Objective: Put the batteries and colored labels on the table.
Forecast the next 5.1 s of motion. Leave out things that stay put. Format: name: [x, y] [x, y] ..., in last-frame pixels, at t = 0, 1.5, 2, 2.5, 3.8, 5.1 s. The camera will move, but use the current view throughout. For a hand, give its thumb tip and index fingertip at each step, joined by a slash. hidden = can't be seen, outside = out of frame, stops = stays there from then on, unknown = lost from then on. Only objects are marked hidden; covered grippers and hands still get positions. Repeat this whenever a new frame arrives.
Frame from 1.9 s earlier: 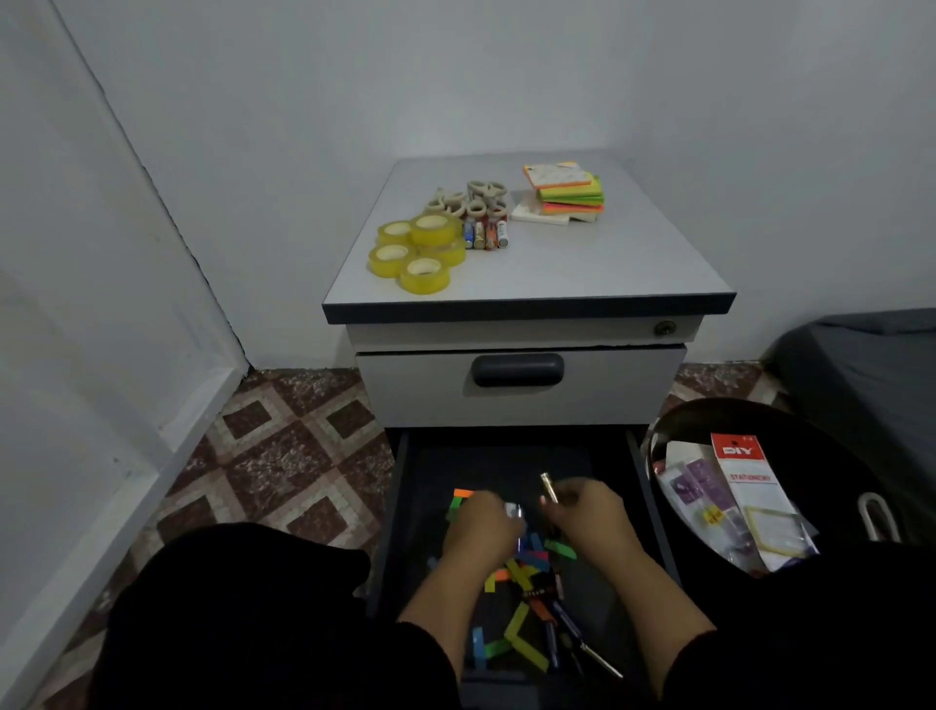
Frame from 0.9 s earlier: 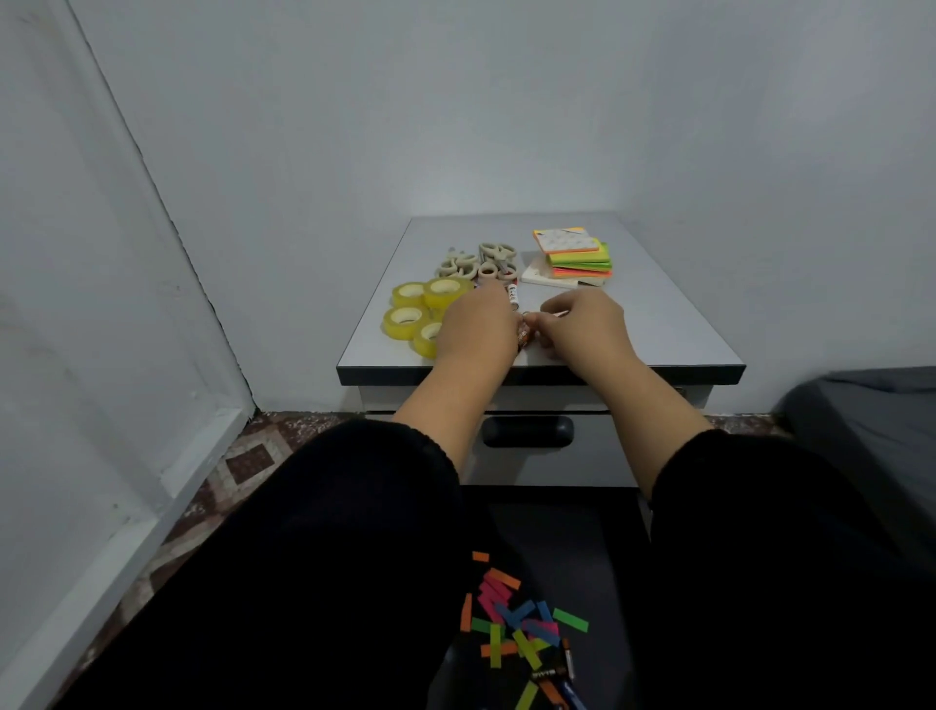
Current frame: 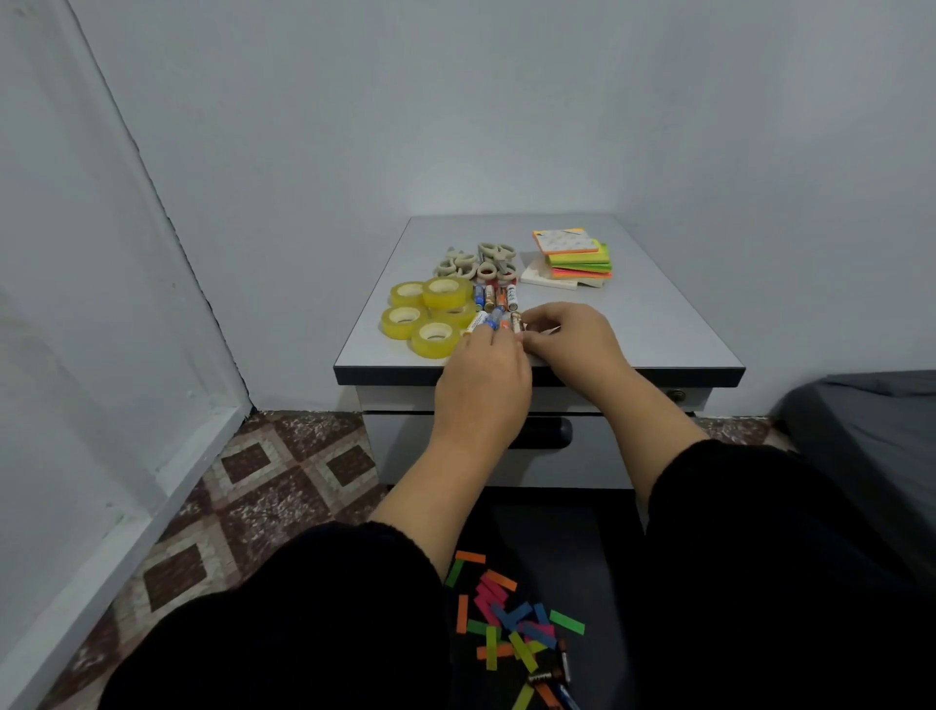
left hand: [509, 345]/[504, 343] [506, 348]/[490, 332] [507, 346]/[499, 337] [511, 349]/[504, 341] outside/[474, 701] outside/[534, 701]
right hand: [516, 332]/[521, 318] [522, 326]/[516, 312] [524, 327]/[513, 309] [529, 323]/[524, 302] outside [563, 706]/[570, 707]

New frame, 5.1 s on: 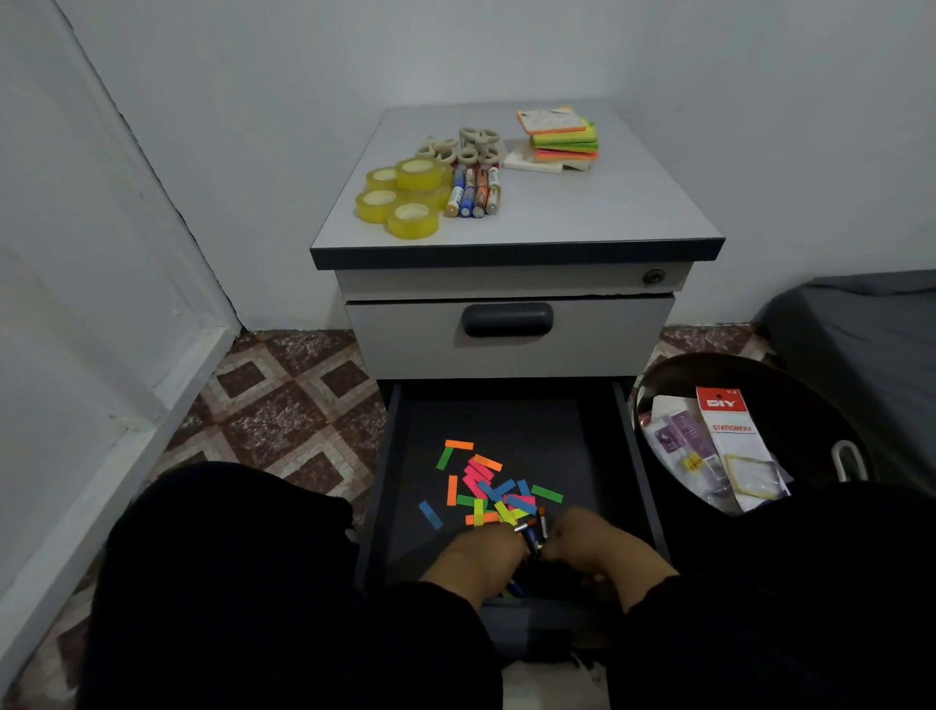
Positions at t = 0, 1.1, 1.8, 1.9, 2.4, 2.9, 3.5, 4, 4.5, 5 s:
blue and silver battery pair: [526, 537] [526, 210] [529, 206] [530, 207] [515, 198] stops
black and gold battery pair: hidden [552, 194] [511, 177] stops
left hand: [522, 558]/[516, 553] [509, 204]/[498, 203] [538, 213]/[518, 209] [532, 219]/[517, 209] [514, 224]/[509, 212] [515, 232]/[511, 231] [515, 226]/[510, 231] [477, 322]/[491, 291] [446, 576]/[441, 532] [500, 580]/[484, 559]
right hand: [541, 552]/[546, 551] [549, 190]/[550, 214] [541, 188]/[530, 164] [548, 181]/[529, 164] [523, 198]/[522, 178] [521, 194]/[517, 170] [540, 194]/[528, 169] [556, 240]/[541, 235] [552, 541]/[553, 538] [545, 588]/[549, 567]

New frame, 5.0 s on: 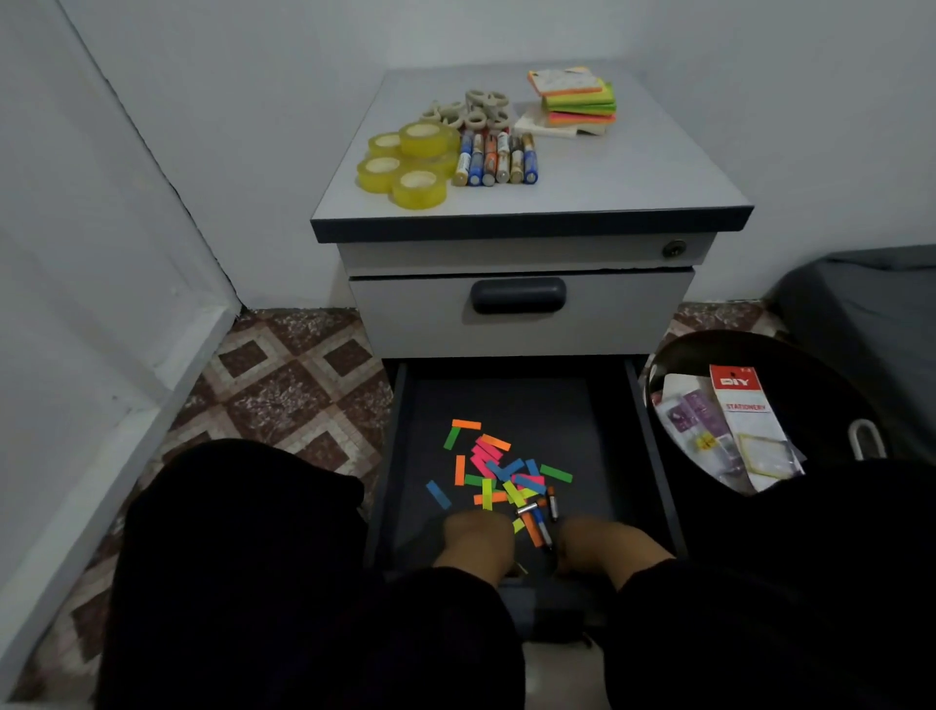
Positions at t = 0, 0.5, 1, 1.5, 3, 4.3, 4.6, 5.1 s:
small orange-tipped battery pair: hidden hidden hidden [530, 502] [469, 205] [460, 196] stops
large blue and small orange battery pair: hidden hidden hidden [552, 516] [518, 210] [484, 199] stops
left hand: [510, 560]/[492, 539] [508, 512]/[515, 491] [498, 511]/[504, 500] [522, 504]/[519, 493] [470, 202]/[463, 193] [453, 199]/[456, 206] [447, 198]/[449, 207] [460, 218]/[462, 222]
right hand: [555, 568]/[559, 547] [540, 556]/[546, 543] [546, 564]/[555, 552] [556, 512]/[572, 512] [512, 194]/[509, 219] [511, 196]/[502, 165] [514, 197]/[500, 169] [533, 203]/[513, 177]

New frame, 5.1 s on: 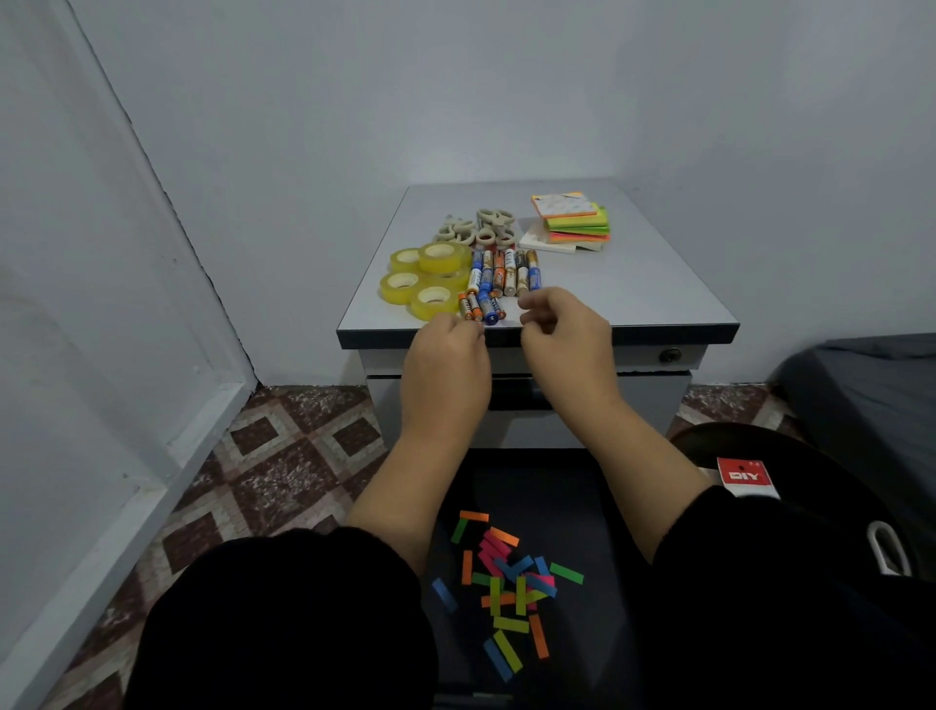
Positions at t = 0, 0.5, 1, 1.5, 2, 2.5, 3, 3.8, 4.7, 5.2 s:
blue and green label bunch: hidden hidden hidden hidden hidden hidden hidden [506, 599] [508, 578] [518, 529]
pink, yellow and green label bunch: hidden hidden hidden hidden hidden hidden [539, 580] [539, 603] [547, 568] [548, 539]
left hand: [472, 334]/[473, 336] [483, 597]/[461, 572] [518, 632]/[502, 617] [476, 544]/[466, 505] [458, 565]/[454, 543] [474, 568]/[475, 539] [512, 596]/[508, 549] [502, 612]/[492, 584] [500, 594]/[499, 590] [516, 551]/[512, 543]
right hand: [538, 322]/[519, 299] [572, 590]/[577, 578] [572, 651]/[576, 635] [527, 674]/[535, 647] [493, 683]/[495, 672] [543, 605]/[561, 567] [527, 622]/[555, 542] [545, 600]/[535, 589] [550, 579]/[558, 556] [554, 536]/[557, 520]

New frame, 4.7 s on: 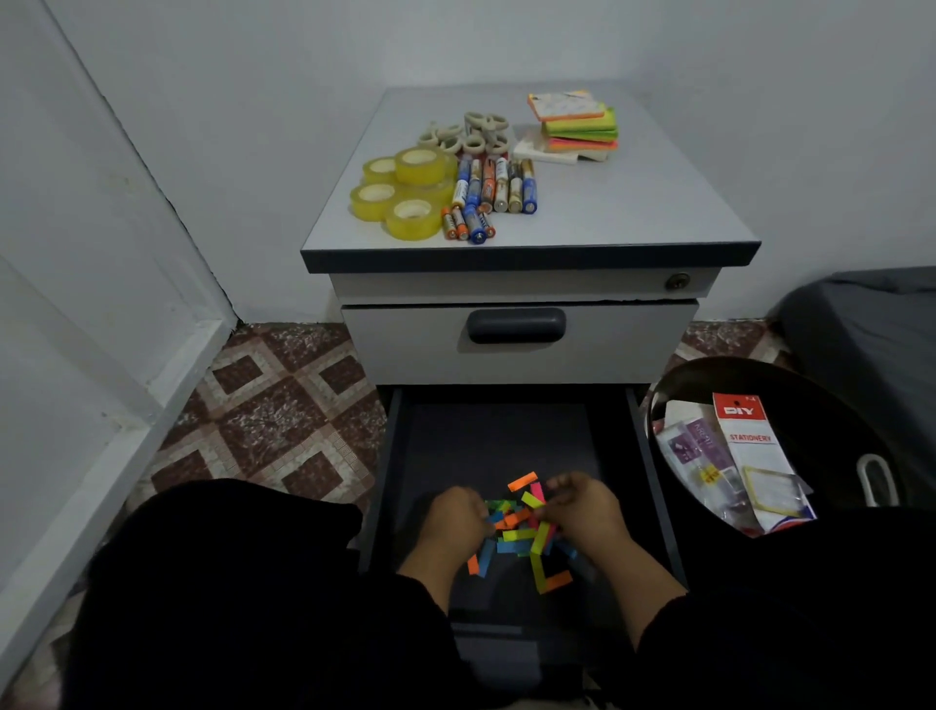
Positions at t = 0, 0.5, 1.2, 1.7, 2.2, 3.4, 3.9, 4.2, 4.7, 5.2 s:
blue and green label bunch: [496, 511] [507, 464] [609, 183] [594, 176] [592, 199] stops
pink, yellow and green label bunch: [535, 501] [537, 474] [625, 186] [617, 197] stops
left hand: [488, 526]/[487, 522] [504, 486]/[500, 479] [602, 181]/[603, 184] [601, 169]/[595, 177] [580, 170]/[590, 146] [483, 549]/[479, 523] [484, 548]/[477, 539] [489, 539]/[482, 527] [490, 543]/[486, 531] [495, 538]/[492, 539]
right hand: [539, 512]/[547, 490] [544, 472]/[547, 456] [636, 181]/[635, 166] [648, 172]/[640, 163] [650, 173]/[641, 162] [544, 565]/[569, 498] [557, 549]/[566, 524] [568, 535]/[567, 528] [552, 546]/[565, 528] [553, 539]/[557, 540]

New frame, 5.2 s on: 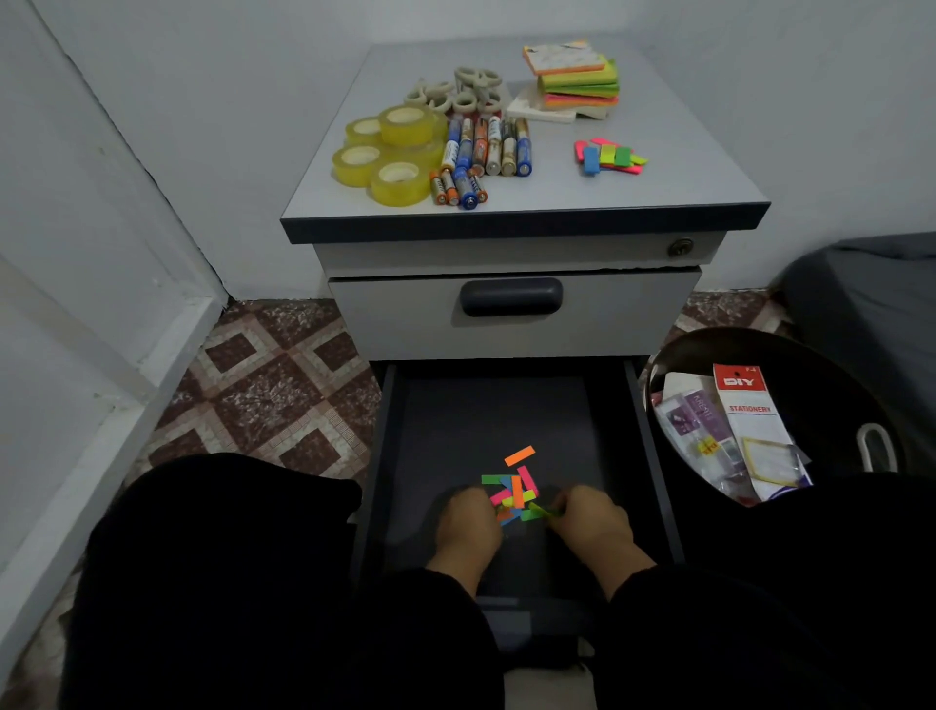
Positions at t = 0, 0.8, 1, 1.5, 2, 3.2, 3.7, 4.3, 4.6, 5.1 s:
orange label bunch: [505, 511] [556, 243] [590, 157] [591, 181] stops
yellow, green and blue label bunch: [543, 511] [610, 256] [639, 167] [611, 171] stops
pink, blue and green label bunch: hidden hidden hidden hidden [510, 485] [510, 492] [501, 481] [513, 363] [566, 153] [603, 126]
pink and green label bunch: hidden hidden hidden hidden hidden [533, 487] [541, 480] [548, 376] [626, 170] [624, 142]
left hand: [492, 512]/[489, 512] [564, 263]/[566, 256] [589, 167]/[587, 167] [572, 130]/[569, 112] [518, 395]/[526, 387] [491, 495]/[492, 492] [484, 476]/[488, 476] [499, 370]/[505, 366] [548, 182]/[544, 176] [562, 108]/[570, 118]
right hand: [550, 512]/[554, 512] [602, 257]/[612, 236] [641, 153]/[643, 143] [665, 115]/[651, 107] [563, 378]/[556, 370] [525, 486]/[526, 479] [542, 481]/[542, 476] [550, 380]/[542, 377] [630, 167]/[627, 152] [651, 120]/[633, 112]

